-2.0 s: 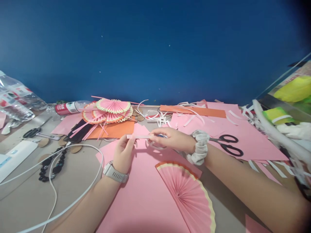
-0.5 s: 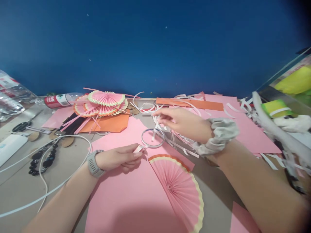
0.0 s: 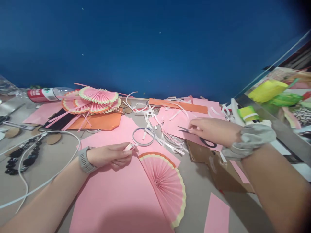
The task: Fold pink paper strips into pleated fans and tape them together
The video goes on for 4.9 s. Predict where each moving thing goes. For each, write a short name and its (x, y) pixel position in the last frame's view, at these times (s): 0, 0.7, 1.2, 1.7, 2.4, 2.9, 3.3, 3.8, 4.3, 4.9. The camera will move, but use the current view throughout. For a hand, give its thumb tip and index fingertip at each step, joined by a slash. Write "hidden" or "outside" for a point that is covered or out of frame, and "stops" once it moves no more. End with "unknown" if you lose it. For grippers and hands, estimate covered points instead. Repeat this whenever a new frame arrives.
small pink pleated fan with yellow edge: (129, 148) (129, 145) (131, 140) (135, 141) (136, 141) (135, 140) stops
black-handled scissors: (200, 137) (204, 129) (159, 154) (154, 150) (156, 149) (155, 150) (156, 150) (156, 150) (157, 151) (155, 149)
left hand: (132, 152)/(137, 155) (131, 146)/(141, 146) (132, 143)/(142, 142) (135, 142)/(143, 143) (135, 142)/(143, 142) (135, 141)/(140, 144) (134, 140)/(134, 147) (133, 139)/(135, 146) (134, 139)/(138, 145) (133, 139)/(132, 148)
right hand: (192, 129)/(192, 132) (210, 134)/(211, 135) (167, 165)/(173, 161) (166, 159)/(164, 153) (165, 157)/(168, 157) (164, 155)/(166, 158) (169, 157)/(165, 159) (172, 156)/(167, 161) (172, 157)/(167, 161) (165, 151)/(167, 160)

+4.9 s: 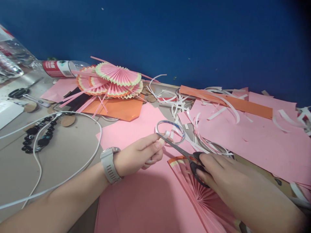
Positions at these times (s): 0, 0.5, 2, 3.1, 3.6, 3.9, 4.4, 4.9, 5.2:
small pink pleated fan with yellow edge: (161, 141) (163, 143) (165, 138) (157, 147) (151, 152) (150, 152) (146, 149) (143, 145) (152, 131)
black-handled scissors: (190, 159) (190, 161) hidden hidden (246, 129) stops
thin roll of white tape: (170, 132) (170, 132) (170, 132) (221, 138) (180, 167) (181, 166) (183, 159) (184, 146) (229, 97)
left hand: (162, 140)/(160, 153) (163, 144)/(172, 148) (164, 141)/(169, 149) (161, 148)/(174, 148) (178, 170)/(181, 141) (175, 171)/(179, 136) (173, 167)/(174, 131) (171, 162)/(166, 123) (163, 143)/(159, 121)
right hand: (210, 168)/(204, 176) (205, 173)/(204, 177) unknown

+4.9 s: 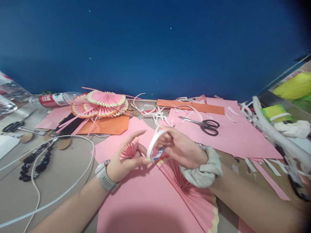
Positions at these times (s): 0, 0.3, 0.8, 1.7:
small pink pleated fan with yellow edge: (129, 150) (136, 139) (148, 149) (147, 167)
thin roll of white tape: (158, 145) (180, 108) (182, 124) (182, 124)
left hand: (151, 159)/(145, 131) (145, 146)/(141, 130) (152, 153)/(155, 147) (139, 167)/(147, 155)
right hand: (163, 122)/(173, 136) (182, 110)/(183, 117) (158, 140)/(156, 132) (167, 166)/(159, 155)

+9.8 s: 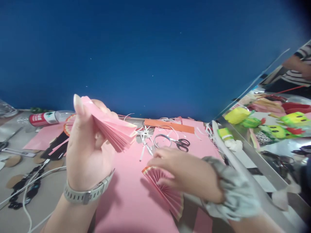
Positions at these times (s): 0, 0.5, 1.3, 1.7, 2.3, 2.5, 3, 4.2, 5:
small pink pleated fan with yellow edge: (111, 130) (98, 144) (72, 141) hidden (161, 188) (162, 198) (126, 204) (176, 187) (163, 158)
large pink pleated fan with orange and yellow edge: (166, 193) (163, 192) (159, 188) (197, 182) (152, 138) (161, 132) (178, 132) (166, 128) (175, 130)
right hand: (161, 180)/(150, 167) (166, 194)/(156, 185) (158, 183)/(158, 185) (193, 153)/(181, 155) (158, 131)/(157, 131) (165, 134)/(160, 132) (177, 151)/(174, 152) (167, 139)/(167, 141) (183, 122)/(180, 120)

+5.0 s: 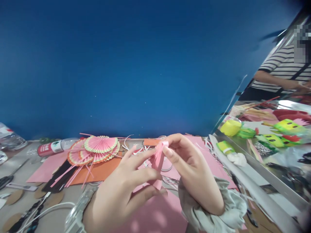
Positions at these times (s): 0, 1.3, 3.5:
small pink pleated fan with yellow edge: (156, 181) (143, 163) (118, 157)
large pink pleated fan with orange and yellow edge: (159, 155) (194, 145) (112, 201)
left hand: (155, 185)/(160, 188) (136, 146)/(138, 154) (91, 168)/(118, 138)
right hand: (165, 147)/(164, 146) (194, 137)/(183, 138) (144, 193)/(136, 189)

